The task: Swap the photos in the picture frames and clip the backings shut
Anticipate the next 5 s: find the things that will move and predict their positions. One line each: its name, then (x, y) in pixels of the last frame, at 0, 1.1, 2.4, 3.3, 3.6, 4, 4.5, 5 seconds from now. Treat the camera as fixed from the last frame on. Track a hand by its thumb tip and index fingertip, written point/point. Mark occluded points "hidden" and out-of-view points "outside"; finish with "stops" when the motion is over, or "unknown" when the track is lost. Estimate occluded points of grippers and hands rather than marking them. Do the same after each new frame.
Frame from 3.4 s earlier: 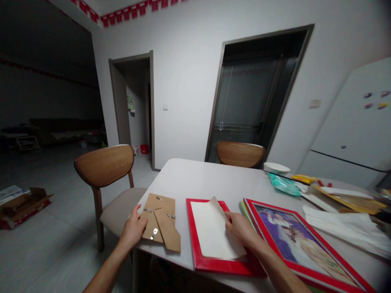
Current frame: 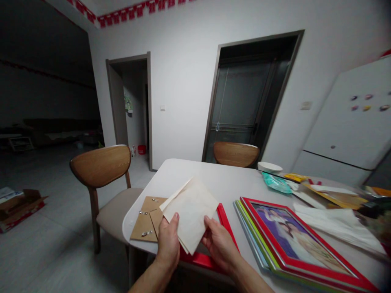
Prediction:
brown backing board with stand: (148, 219) (148, 219) (156, 217) (204, 227) (202, 227) (198, 224) stops
red picture frame: (219, 236) (209, 233) (209, 231) (207, 229) (202, 229) stops
wedding photo with white back: (190, 212) (207, 226) (207, 230) hidden hidden hidden hidden hidden
left hand: (179, 213)/(177, 204) (204, 265)/(202, 242) (145, 252)/(151, 231) (200, 246)/(204, 246) (203, 268)/(200, 244) (201, 266)/(197, 251) (199, 266)/(196, 239) (199, 268)/(197, 250)
right hand: (204, 215)/(198, 215) (218, 220)/(215, 220) (160, 241)/(163, 229) (221, 243)/(216, 233) (217, 245)/(212, 237) (217, 228)/(215, 228) (217, 221)/(213, 222) (218, 224)/(216, 227)

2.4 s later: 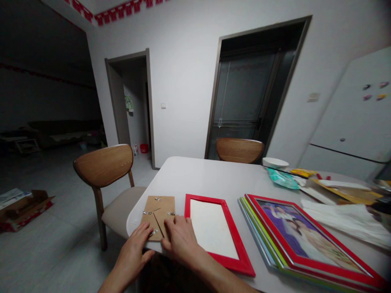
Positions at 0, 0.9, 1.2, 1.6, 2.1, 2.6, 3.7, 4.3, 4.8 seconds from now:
brown backing board with stand: (158, 216) (208, 226) (205, 226) (200, 224) stops
red picture frame: (213, 230) (211, 227) (206, 227) (206, 226) (205, 226) (206, 227) (205, 226) (205, 229) (203, 225)
left hand: (149, 250)/(154, 230) (204, 244)/(208, 244) (207, 266)/(204, 242) (205, 265)/(201, 249) (203, 265)/(200, 238) (203, 266)/(201, 249) (203, 264)/(201, 239) (202, 267)/(201, 243) (201, 263)/(199, 250)
right hand: (163, 240)/(167, 228) (225, 241)/(220, 231) (221, 243)/(216, 235) (221, 226)/(219, 226) (221, 218)/(218, 219) (222, 222)/(220, 225) (221, 228)/(220, 231) (224, 222)/(222, 223) (207, 252)/(200, 255)

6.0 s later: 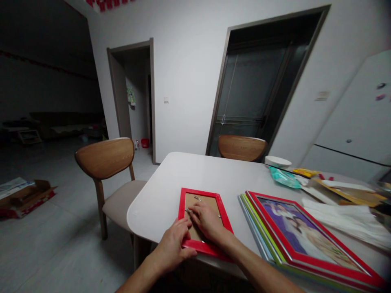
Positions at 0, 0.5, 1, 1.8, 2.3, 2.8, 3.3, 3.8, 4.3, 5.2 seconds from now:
brown backing board with stand: (203, 213) (203, 213) (203, 213) (203, 213) (203, 213) (202, 205) hidden hidden hidden hidden
red picture frame: (204, 220) (203, 221) (203, 221) (202, 225) (204, 228) (203, 207) (201, 216) (204, 218) (218, 210) (291, 221)
wedding photo with white back: hidden hidden hidden hidden hidden hidden (201, 213) (203, 217) (221, 208) (295, 221)
stack of colorful picture frames: (299, 234) (299, 234) (299, 234) (299, 234) (299, 234) (299, 234) (299, 234) (299, 234) (299, 234) (288, 245)
left hand: (195, 254)/(195, 241) (196, 259)/(195, 241) (197, 261)/(195, 244) (198, 264)/(195, 238) (194, 272)/(196, 241) (202, 241)/(202, 230) (179, 219)/(173, 208) (186, 242)/(180, 217) (207, 231)/(196, 204) (273, 264)/(261, 218)
right hand: (192, 213)/(189, 216) (189, 212)/(188, 217) (188, 213)/(186, 217) (197, 198)/(197, 199) (203, 192)/(203, 196) (222, 209)/(215, 207) (217, 213)/(220, 203) (223, 212)/(221, 207) (243, 223)/(237, 205) (337, 248)/(317, 233)

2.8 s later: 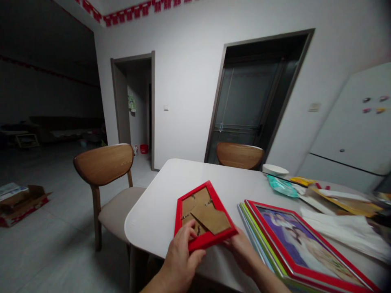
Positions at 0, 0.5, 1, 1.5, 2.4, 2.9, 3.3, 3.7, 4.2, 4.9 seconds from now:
red picture frame: (203, 216) (201, 226) (204, 228) (218, 219) (291, 232) (218, 192) (206, 186) (217, 198) (217, 198) (206, 187)
wedding photo with white back: hidden (201, 223) (203, 227) (221, 218) (294, 232) (219, 192) (207, 185) (220, 190) (220, 190) (208, 184)
stack of colorful picture frames: (299, 245) (299, 245) (299, 245) (299, 245) (291, 258) (218, 214) (207, 206) (205, 188) stops
left hand: (202, 252)/(202, 241) (179, 229)/(173, 217) (185, 254)/(179, 227) (206, 242)/(196, 213) (275, 279)/(261, 229) (199, 214)/(197, 190) (189, 209)/(186, 187) (221, 175)/(201, 151) (215, 174)/(216, 181) (189, 186)/(189, 188)
right hand: (221, 218)/(215, 217) (216, 223)/(220, 212) (223, 222)/(220, 216) (243, 234)/(237, 215) (338, 261)/(317, 245) (235, 204)/(228, 199) (225, 193)/(223, 189) (223, 177)/(231, 151) (231, 176)/(221, 182) (207, 201)/(208, 195)

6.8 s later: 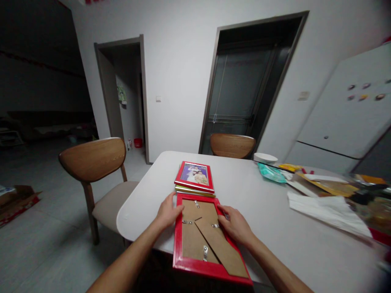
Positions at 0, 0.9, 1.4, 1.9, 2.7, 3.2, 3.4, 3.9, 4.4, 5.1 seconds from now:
brown backing board with stand: (203, 232) (198, 233) (198, 233) (198, 233) (198, 233) (197, 230) (199, 230) (179, 219) (192, 228) (175, 220)
red picture frame: (204, 234) (203, 235) (201, 234) (200, 233) (201, 236) (200, 234) (202, 235) (206, 243) stops
wedding photo with white back: hidden hidden hidden hidden hidden hidden hidden (215, 236) (219, 232) (209, 224)
left hand: (182, 205)/(177, 192) (183, 231)/(181, 207) (180, 230)/(182, 207) (181, 226)/(182, 207) (181, 230)/(181, 208) (180, 228)/(180, 208) (184, 225)/(180, 207) (166, 207)/(162, 197) (179, 218)/(176, 220) (160, 208)/(159, 211)
right hand: (221, 216)/(215, 207) (218, 221)/(212, 218) (196, 205)/(194, 206) (185, 222)/(183, 220) (215, 261)/(201, 251) (206, 244)/(201, 228) (211, 238)/(203, 222) (204, 220)/(202, 207) (214, 215)/(209, 208) (219, 219)/(213, 208)

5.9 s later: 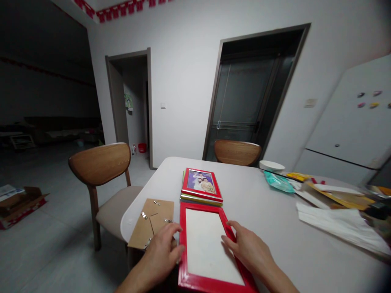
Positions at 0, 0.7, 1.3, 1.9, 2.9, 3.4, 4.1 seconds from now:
red picture frame: (209, 244) (221, 242) (217, 245) (218, 249) (218, 249) (219, 246) (216, 245)
wedding photo with white back: (209, 243) (216, 232) (180, 233) (184, 234) (201, 215) (223, 241) (216, 243)
left hand: (179, 246)/(185, 232) (228, 272)/(222, 230) (165, 242)/(159, 224) (167, 251)/(170, 234) (191, 228)/(191, 212) outside/(204, 246) outside/(207, 257)
right hand: (227, 236)/(227, 224) (233, 221)/(235, 205) (239, 232)/(236, 220) (208, 232)/(204, 220) (215, 214)/(209, 209) (231, 225)/(223, 215) (224, 229)/(227, 223)

